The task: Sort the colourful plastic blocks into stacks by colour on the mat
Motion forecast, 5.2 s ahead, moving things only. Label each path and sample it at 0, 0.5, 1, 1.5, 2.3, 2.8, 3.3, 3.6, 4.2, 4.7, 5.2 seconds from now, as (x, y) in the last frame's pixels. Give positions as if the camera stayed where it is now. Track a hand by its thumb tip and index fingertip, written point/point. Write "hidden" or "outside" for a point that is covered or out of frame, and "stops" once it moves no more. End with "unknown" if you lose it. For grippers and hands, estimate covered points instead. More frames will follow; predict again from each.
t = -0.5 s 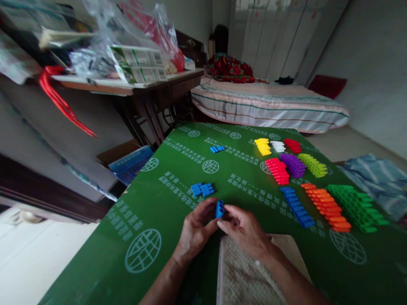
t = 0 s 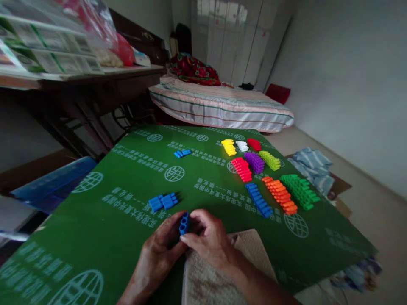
blue three-stud block: (184, 224) (197, 222) (258, 192) (257, 192) hidden hidden hidden hidden hidden hidden hidden
blue three-stud block: (170, 200) (170, 200) (170, 200) (170, 200) (170, 200) (177, 214) (199, 221) (205, 213) (267, 204) (266, 201) (267, 207)
blue two-stud block: (156, 205) (156, 205) (156, 205) (156, 205) (156, 205) (166, 215) (185, 221) stops
left hand: (188, 239)/(183, 215) (195, 240)/(189, 214) (196, 237)/(191, 216) (195, 238)/(190, 218) (189, 238)/(189, 225) (161, 226)/(156, 216) (182, 229)/(180, 217) stops
right hand: (182, 240)/(186, 218) (198, 235)/(196, 212) (262, 198)/(253, 188) (262, 197)/(251, 187) (212, 203)/(202, 199) (180, 218)/(175, 216) (201, 230)/(198, 224) (200, 227)/(201, 220) (264, 207)/(263, 199) (263, 204)/(263, 192) (269, 201)/(271, 193)

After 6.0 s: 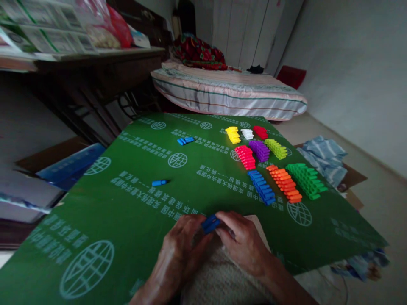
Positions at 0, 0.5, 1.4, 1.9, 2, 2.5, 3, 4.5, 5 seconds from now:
blue two-stud block: (211, 224) (213, 226) (209, 233) (218, 235) hidden hidden hidden (211, 236) (210, 240)
narrow blue single-stud block: (159, 183) (159, 183) (161, 179) (234, 206) (239, 204) (272, 198) (270, 196) hidden hidden
left hand: (207, 233)/(206, 220) (211, 234)/(212, 224) (160, 182)/(159, 181) (236, 212)/(230, 216) (239, 212)/(235, 216) (241, 213)/(237, 216) (235, 218)/(233, 223) (192, 246)/(194, 241) unknown
right hand: (220, 228)/(211, 218) (226, 232)/(211, 220) (214, 239)/(212, 236) (238, 218)/(232, 206) (243, 219)/(236, 206) (271, 203)/(281, 188) (271, 201)/(280, 186) (218, 241)/(213, 229) (214, 248)/(208, 237)

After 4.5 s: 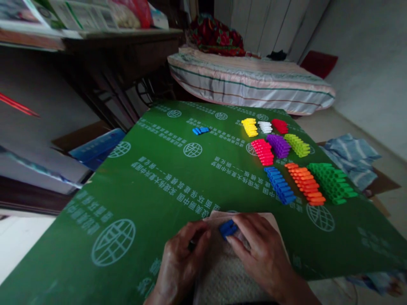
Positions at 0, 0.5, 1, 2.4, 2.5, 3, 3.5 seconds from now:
blue two-stud block: (228, 228) (225, 230) (226, 230) (276, 169) stops
right hand: (235, 233)/(230, 221) (228, 238)/(223, 228) (235, 235)/(225, 228) (275, 172)/(278, 162) stops

